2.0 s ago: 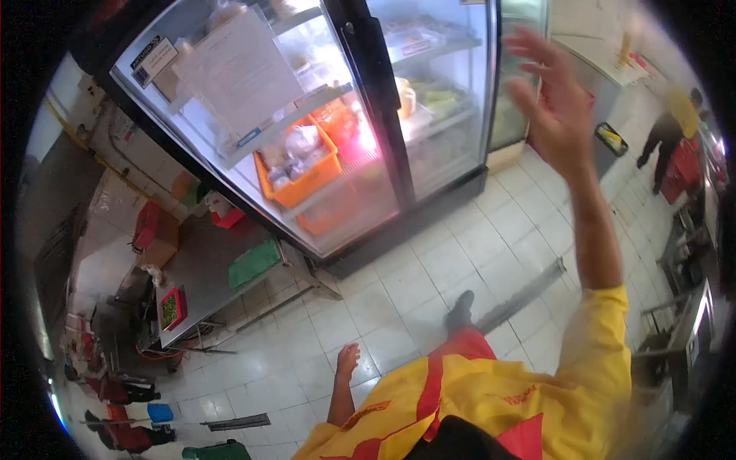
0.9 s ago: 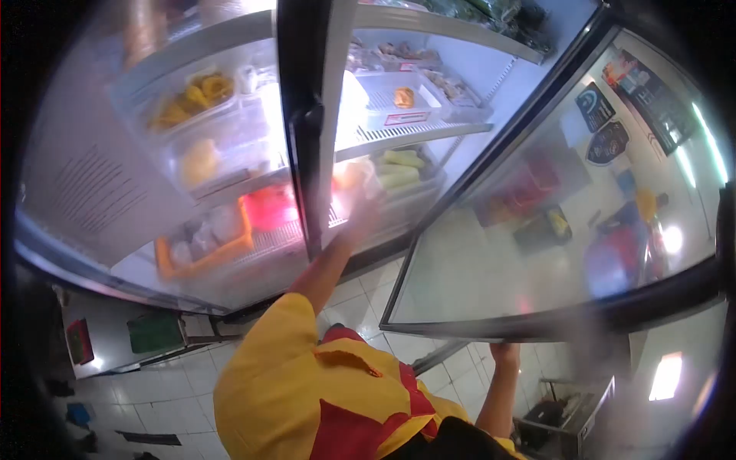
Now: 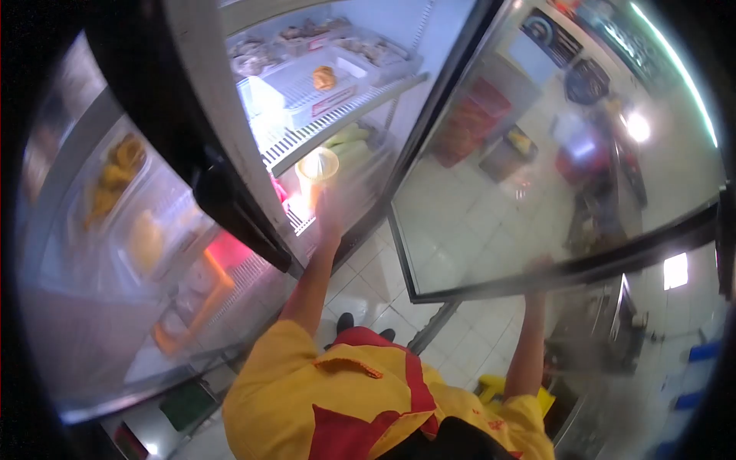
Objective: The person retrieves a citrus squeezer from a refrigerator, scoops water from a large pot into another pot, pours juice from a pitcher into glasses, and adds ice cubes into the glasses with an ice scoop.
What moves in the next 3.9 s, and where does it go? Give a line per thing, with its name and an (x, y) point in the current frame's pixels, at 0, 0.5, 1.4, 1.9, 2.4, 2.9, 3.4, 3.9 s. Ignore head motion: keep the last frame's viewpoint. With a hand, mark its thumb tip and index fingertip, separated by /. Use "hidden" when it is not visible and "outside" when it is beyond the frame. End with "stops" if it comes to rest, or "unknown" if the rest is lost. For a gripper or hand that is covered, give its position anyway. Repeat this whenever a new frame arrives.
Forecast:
glass refrigerator door with stickers: (552, 161) (519, 112) hidden hidden (388, 118) stops
juice pitcher with yellow squeezer top: (316, 172) (362, 311) (499, 412) outside outside stops
left hand: (328, 191)/(332, 188) (341, 311)/(338, 317) (505, 392)/(494, 399) outside outside (581, 411)/(579, 408) (591, 407)/(587, 404) (586, 404)/(583, 402)
right hand: (545, 260)/(543, 269) (498, 244)/(493, 244) outside outside outside outside outside (602, 411)/(613, 408)

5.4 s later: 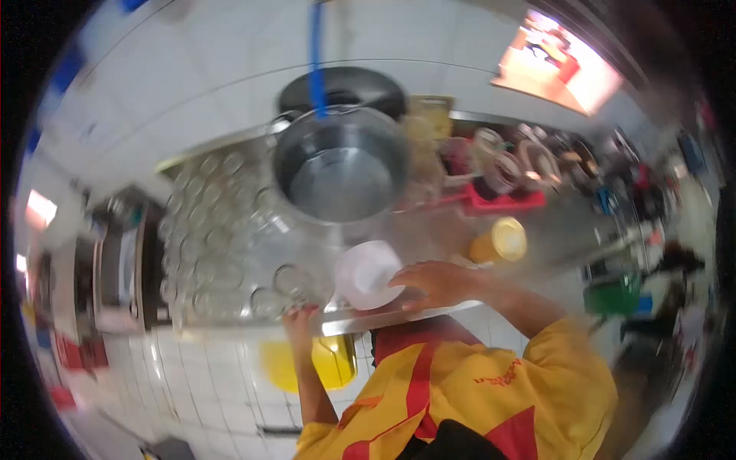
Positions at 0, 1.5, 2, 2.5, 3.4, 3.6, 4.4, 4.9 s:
clear glass mug: (292, 284) (617, 280) (588, 213) (567, 211) (560, 225) (555, 230) stops
clear glass mug: hidden (597, 299) (584, 227) (568, 223) stops
left hand: (308, 309)/(313, 309) (613, 271)/(615, 279) (582, 211)/(585, 218) (569, 223)/(573, 220) (569, 236)/(565, 237) (564, 244)/(557, 247) (546, 342)/(542, 344) (545, 381)/(536, 378)
right hand: (409, 307)/(394, 281) (618, 327)/(623, 307) (602, 237)/(601, 226) (590, 223)/(586, 220) (606, 224)/(607, 216) (604, 228)/(602, 220) (598, 249)/(597, 248) (571, 329)/(566, 330)

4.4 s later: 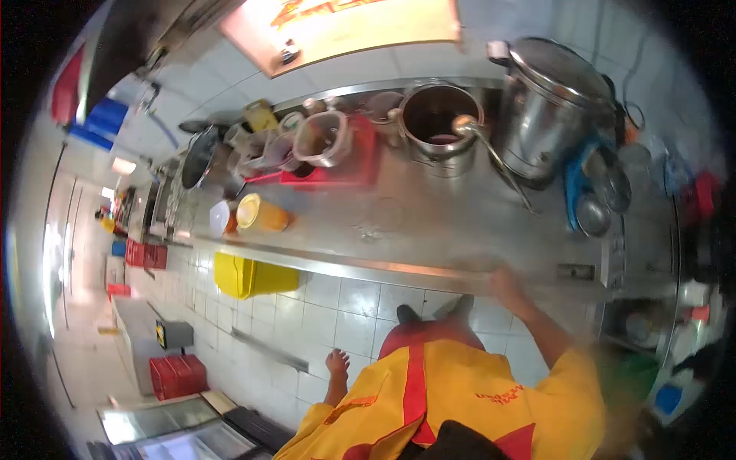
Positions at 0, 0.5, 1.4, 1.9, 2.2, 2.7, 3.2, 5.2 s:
left hand: (337, 349)/(340, 349) (287, 369)/(291, 363) (195, 339)/(193, 338) (173, 313)/(174, 312) (157, 313)/(160, 312) (169, 306)/(171, 308) (175, 324)/(176, 328) (175, 275)/(176, 274)
right hand: (492, 283)/(495, 282) (290, 330)/(291, 329) (196, 337)/(198, 336) (173, 312)/(177, 311) (153, 309)/(159, 310) (145, 273)/(147, 274) (152, 255)/(157, 254) (180, 339)/(180, 340)

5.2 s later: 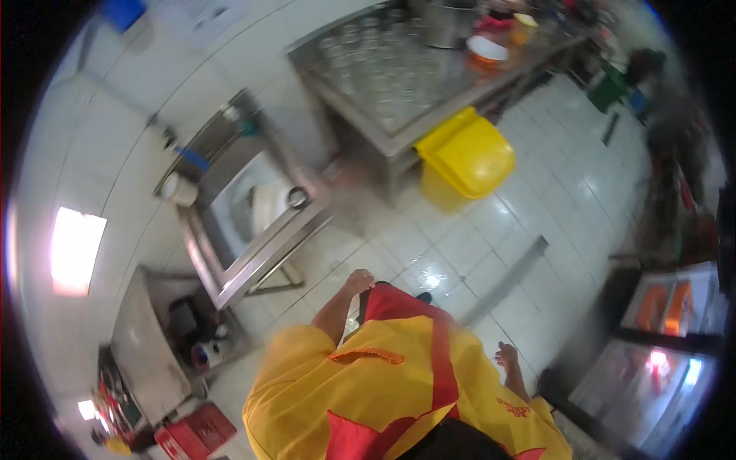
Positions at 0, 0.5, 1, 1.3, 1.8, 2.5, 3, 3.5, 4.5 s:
yellow trash bin lid: (469, 153) (469, 153) (469, 153) (478, 145) (478, 139) stops
left hand: (372, 281)/(370, 283) (458, 205)/(459, 209) (466, 196)/(467, 201) (469, 192)/(473, 189) (496, 171)/(484, 172) (539, 142)/(536, 147) (565, 47)/(560, 38) (547, 46)/(536, 38) (548, 45)/(537, 38)
right hand: (497, 343)/(497, 347) (521, 375)/(516, 380) (587, 344)/(580, 353) (612, 312)/(607, 319) (619, 230)/(617, 235) (611, 200)/(610, 208) (600, 134)/(600, 139) (530, 117)/(530, 118) (551, 115)/(550, 117)

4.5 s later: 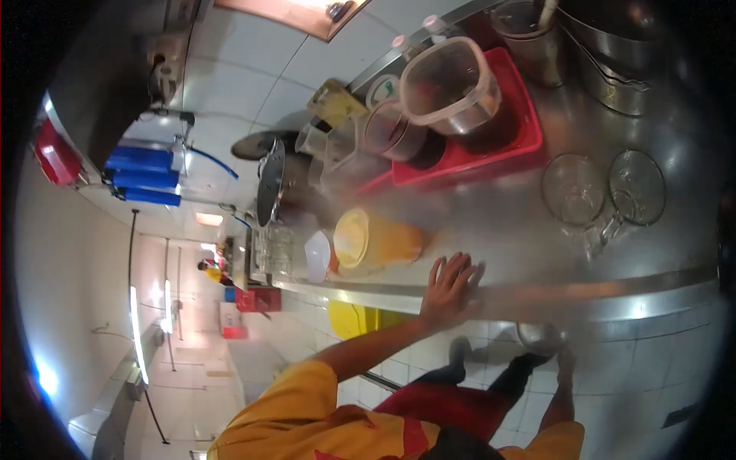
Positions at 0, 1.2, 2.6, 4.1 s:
white square bowl: (317, 256) (320, 250) (264, 269) (264, 269)
steel pot with dark interior: (541, 336) (244, 346) (229, 284) (229, 284)
shiny steel pot lid: hidden (304, 333) (268, 297) (477, 272)
left hand: (481, 304)/(473, 265) (312, 267)/(324, 266) (233, 302)/(244, 301) (287, 252)/(284, 248)
right hand: (561, 353)/(561, 352) (316, 386)/(314, 396) (317, 317)/(333, 297) (497, 326)/(513, 310)

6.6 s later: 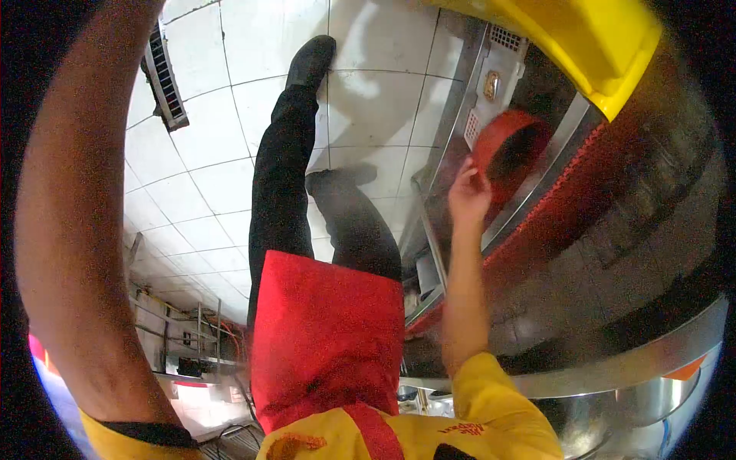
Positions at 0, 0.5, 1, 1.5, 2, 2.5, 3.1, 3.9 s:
translucent plastic measuring jug: hidden hidden (527, 113) (515, 137) hidden hidden (640, 410) (659, 368)

